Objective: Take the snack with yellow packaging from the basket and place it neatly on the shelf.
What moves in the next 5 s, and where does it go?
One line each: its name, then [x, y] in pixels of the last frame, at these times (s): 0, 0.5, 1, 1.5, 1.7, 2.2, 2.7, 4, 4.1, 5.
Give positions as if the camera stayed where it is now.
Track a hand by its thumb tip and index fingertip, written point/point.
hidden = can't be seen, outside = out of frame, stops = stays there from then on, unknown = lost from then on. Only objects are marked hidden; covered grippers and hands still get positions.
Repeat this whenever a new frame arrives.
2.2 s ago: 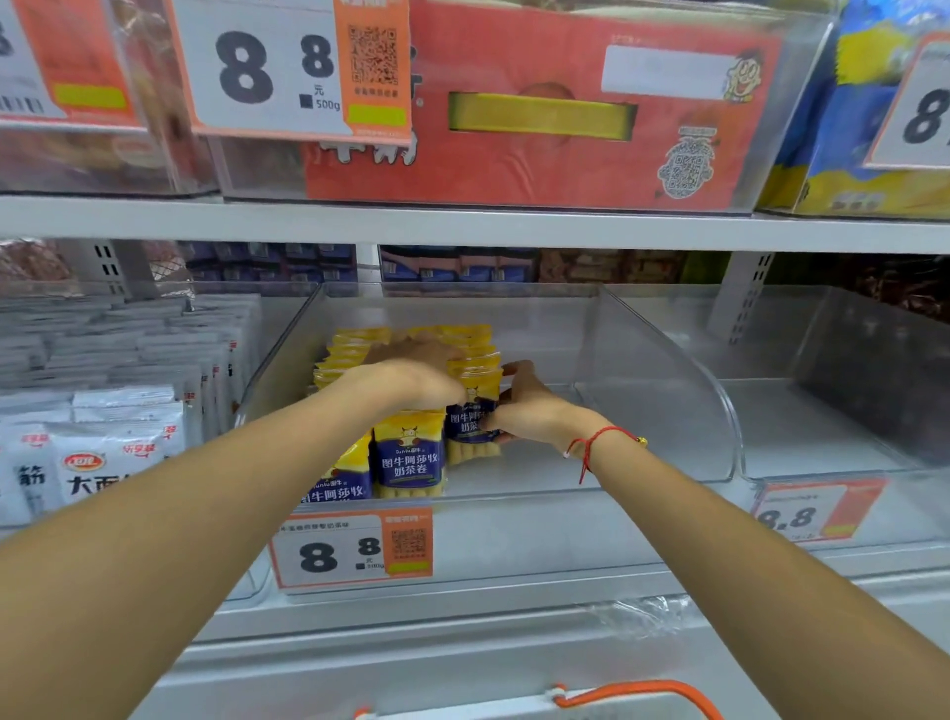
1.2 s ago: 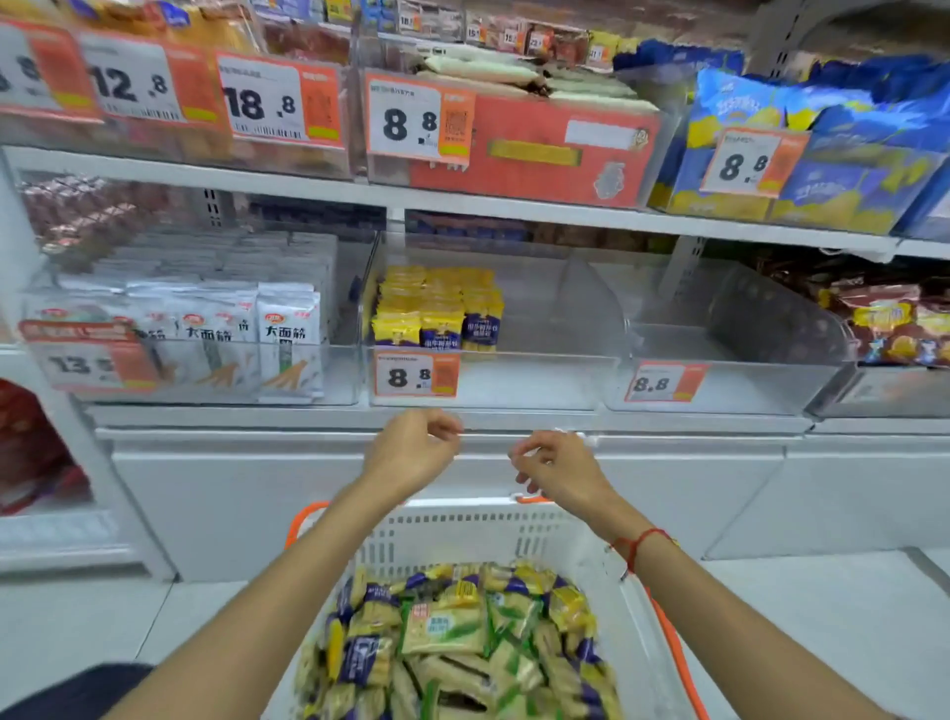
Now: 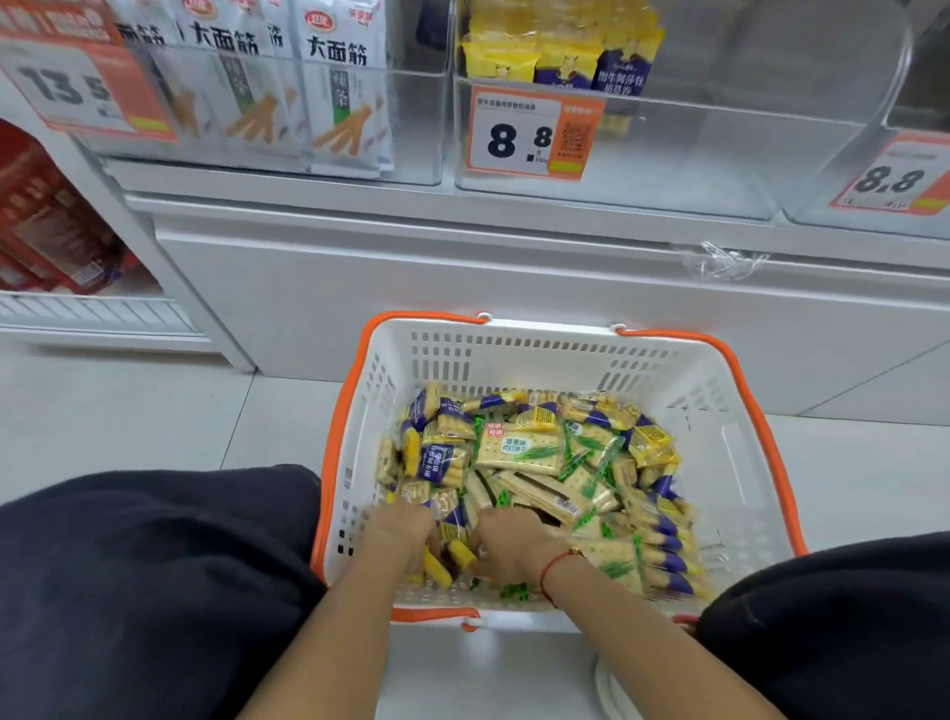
yellow and blue snack packet: [433, 566] [461, 441] [500, 365] [504, 361] [509, 369] [498, 385] [458, 419] [411, 402] [409, 398] [541, 420]
yellow and blue snack packet: [462, 554] [534, 425] [596, 346] [578, 330] [544, 367] [531, 411] [493, 407] hidden hidden hidden
yellow and blue snack packet: hidden [424, 529] [424, 529] [424, 529] [424, 529] [424, 529] [424, 529] [429, 500] [456, 458] hidden
left hand: [413, 552]/[431, 542] [445, 447]/[458, 434] [498, 385]/[470, 325] [497, 342]/[490, 334] [518, 356]/[523, 357] [496, 368]/[512, 388] [479, 384]/[490, 397] [409, 393]/[425, 390] [407, 387]/[422, 383] [539, 410]/[545, 414]
right hand: [467, 561]/[487, 559] [540, 423]/[534, 430] [632, 331]/[618, 338] [573, 327]/[584, 345] [533, 365]/[559, 360] [523, 412]/[534, 395] [508, 419]/[485, 404] [438, 501]/[444, 485] [468, 458]/[481, 443] [636, 451]/[641, 439]

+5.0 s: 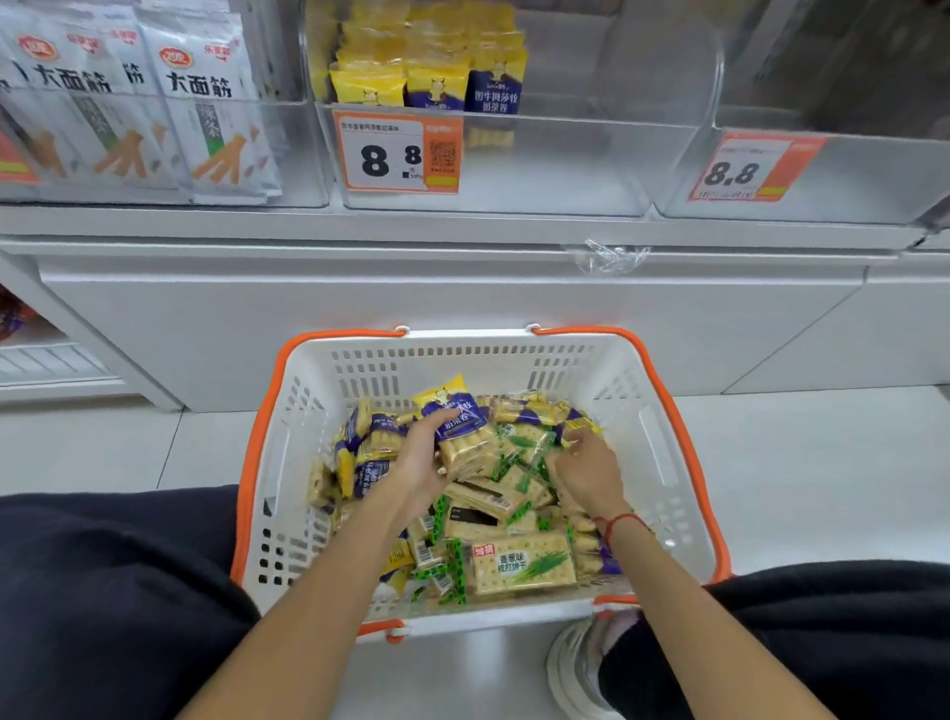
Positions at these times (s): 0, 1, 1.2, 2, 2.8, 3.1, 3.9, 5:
yellow and blue snack packet: [459, 425] [453, 418] [439, 366] [409, 323] [445, 253] [462, 162] [523, 64] [496, 118]
yellow and blue snack packet: [579, 434] [516, 413] [493, 351] [495, 303] [466, 245] [487, 152] [534, 65] [496, 124]
left hand: [457, 416]/[465, 419] [452, 410]/[463, 418] [452, 359]/[473, 368] [431, 284]/[448, 319] [457, 254]/[481, 263] [474, 165]/[491, 170] [531, 92]/outside [493, 124]/[492, 48]
right hand: [559, 445]/[565, 433] [525, 410]/[501, 399] [500, 354]/[496, 335] [498, 273]/[490, 263] [478, 173]/[491, 182] [484, 154]/[466, 175] [529, 87]/[520, 56] [483, 151]/[501, 71]

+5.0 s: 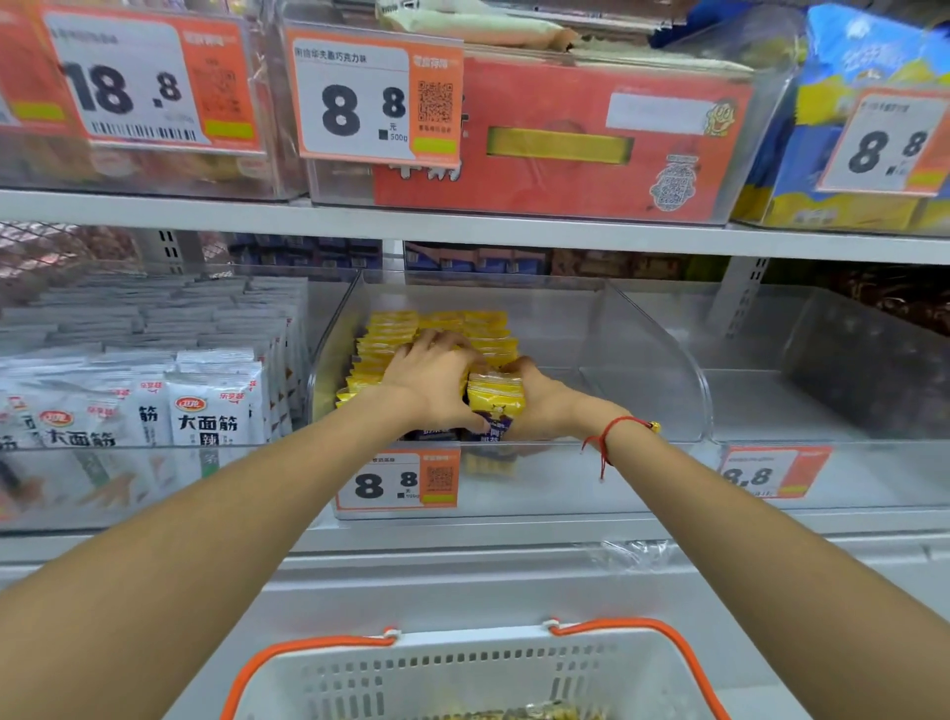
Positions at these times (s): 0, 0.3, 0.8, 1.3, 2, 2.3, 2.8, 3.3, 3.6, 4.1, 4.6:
yellow and blue snack packet: hidden hidden hidden hidden hidden hidden hidden hidden outside [359, 634] [357, 556]
yellow and blue snack packet: hidden hidden hidden hidden outside outside outside outside outside outside [441, 699]
left hand: [491, 425]/[488, 356] [493, 422]/[490, 380] [505, 424]/[483, 387] [463, 385]/[472, 355] outside outside outside outside outside [348, 629]/[360, 616] [358, 515]/[381, 527]
right hand: [482, 444]/[497, 367] [510, 438]/[518, 415] [507, 426]/[519, 407] [526, 398]/[543, 367] outside outside outside/[405, 709] outside outside [492, 576]/[479, 626] [507, 561]/[485, 514]

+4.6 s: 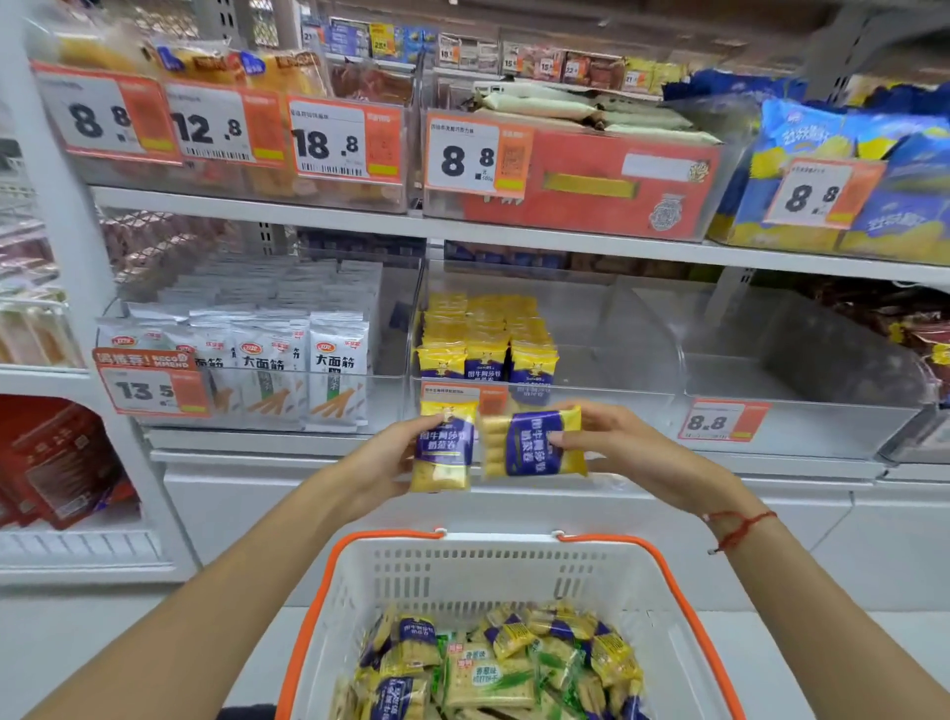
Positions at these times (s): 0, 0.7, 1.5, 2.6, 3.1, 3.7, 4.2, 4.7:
yellow and blue snack packet: [444, 445] [491, 477] [500, 305] [491, 371] [493, 374] [495, 374] hidden hidden
yellow and blue snack packet: [533, 444] [503, 467] [503, 303] [493, 373] [496, 377] [498, 377] [486, 368] [486, 368]
left hand: [447, 418]/[457, 431] [502, 473]/[517, 471] [498, 312]/[491, 267] [477, 371]/[494, 343] [499, 364]/[505, 349] [483, 377]/[496, 365] [486, 374]/[500, 365] [454, 622]/[468, 619]
right hand: [546, 436]/[532, 414] [502, 422]/[500, 382] [505, 310]/[514, 291] [535, 378]/[523, 364] [530, 379]/[533, 360] [524, 381]/[526, 361] [538, 394]/[541, 378] [541, 672]/[534, 668]

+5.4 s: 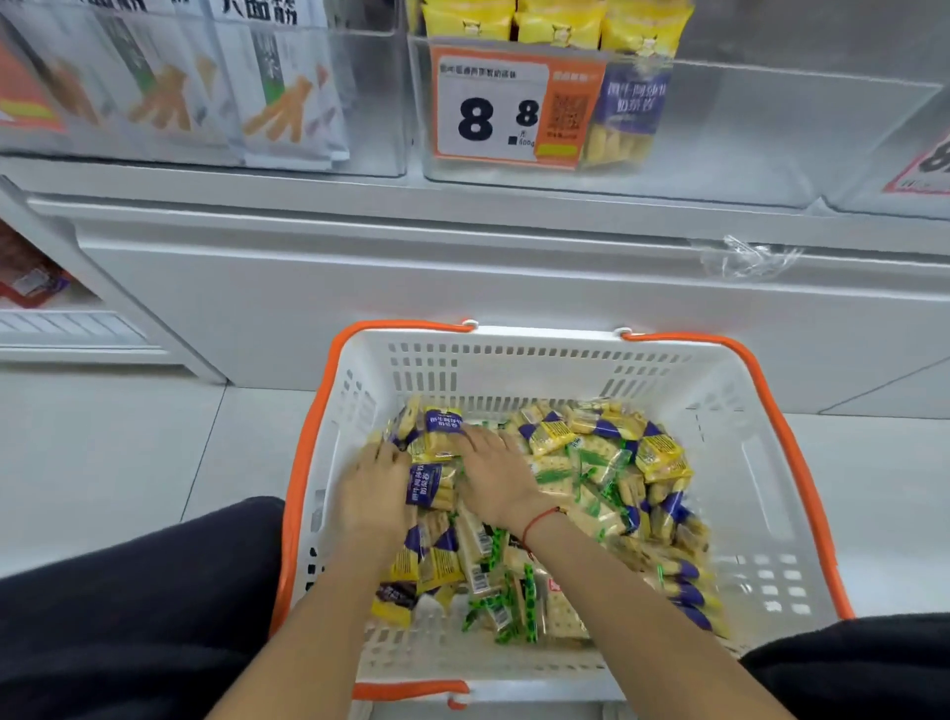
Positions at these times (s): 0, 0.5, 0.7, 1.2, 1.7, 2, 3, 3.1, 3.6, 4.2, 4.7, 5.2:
yellow and blue snack packet: [427, 485] [424, 483] [428, 488] [417, 396] [442, 176] [433, 191] [505, 136] [504, 101] outside [483, 2] [470, 14] hidden
yellow and blue snack packet: [439, 429] [439, 433] [441, 443] [505, 387] [596, 220] [592, 199] [524, 136] [523, 102] outside [493, 15] [480, 33] [471, 39]
left hand: [393, 490]/[405, 451] [429, 494]/[393, 474] [433, 495]/[391, 480] [416, 392]/[404, 386] [440, 135]/[442, 166] [410, 139]/[436, 168] [526, 128]/[524, 90] [532, 113]/[529, 62] outside outside outside [471, 124]/[486, 128]
right hand: [462, 473]/[453, 425] [436, 460]/[447, 431] [443, 469]/[443, 440] [517, 409]/[499, 376] [620, 250]/[609, 166] [626, 181]/[596, 158] [538, 113]/[564, 48] [541, 88]/[537, 34] outside outside [466, 25]/[477, 34] [625, 99]/[607, 90]

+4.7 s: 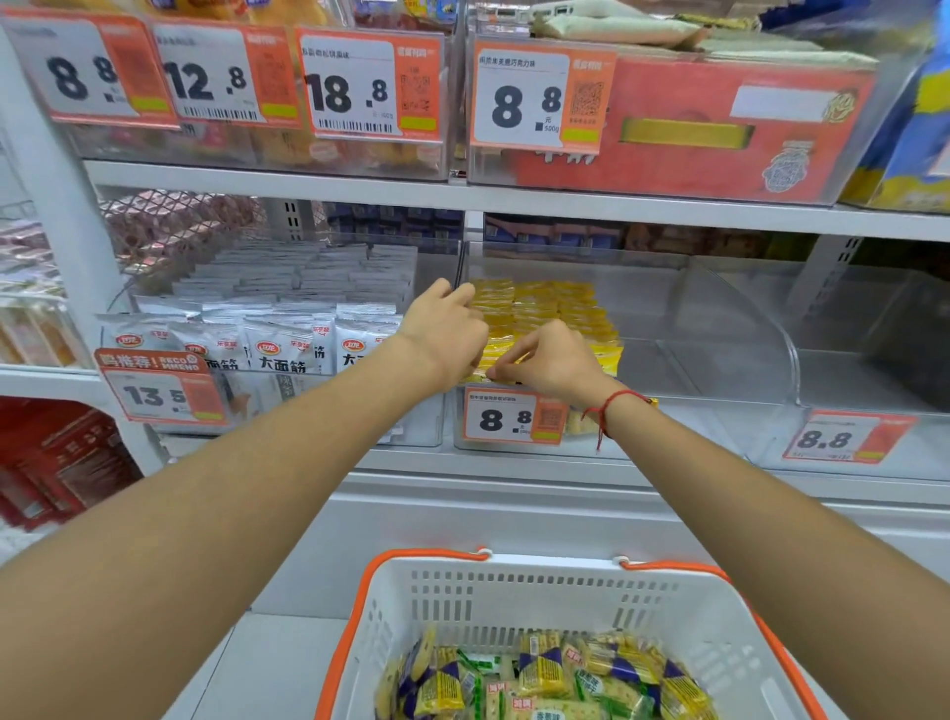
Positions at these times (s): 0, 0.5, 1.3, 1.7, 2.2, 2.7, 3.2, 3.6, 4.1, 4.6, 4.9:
yellow and blue snack packet: outside outside outside outside outside [440, 682] [532, 529] [561, 338] [559, 365] [556, 379] [559, 377]
yellow and blue snack packet: outside outside outside outside outside [520, 660] [595, 528] [656, 349] [611, 363] [593, 400] [592, 403]
left hand: [476, 352]/[472, 348] [490, 438]/[498, 434] outside outside outside [446, 652]/[451, 641] [514, 516]/[540, 492] [537, 339]/[535, 292] [562, 356]/[561, 332] [557, 375]/[555, 367] [549, 358]/[559, 374]
right hand: [484, 368]/[491, 371] [582, 422]/[570, 416] outside outside outside [516, 655]/[514, 640] [601, 516]/[595, 501] [667, 352]/[673, 337] [615, 349]/[613, 330] [599, 383]/[603, 367] [605, 383]/[612, 373]

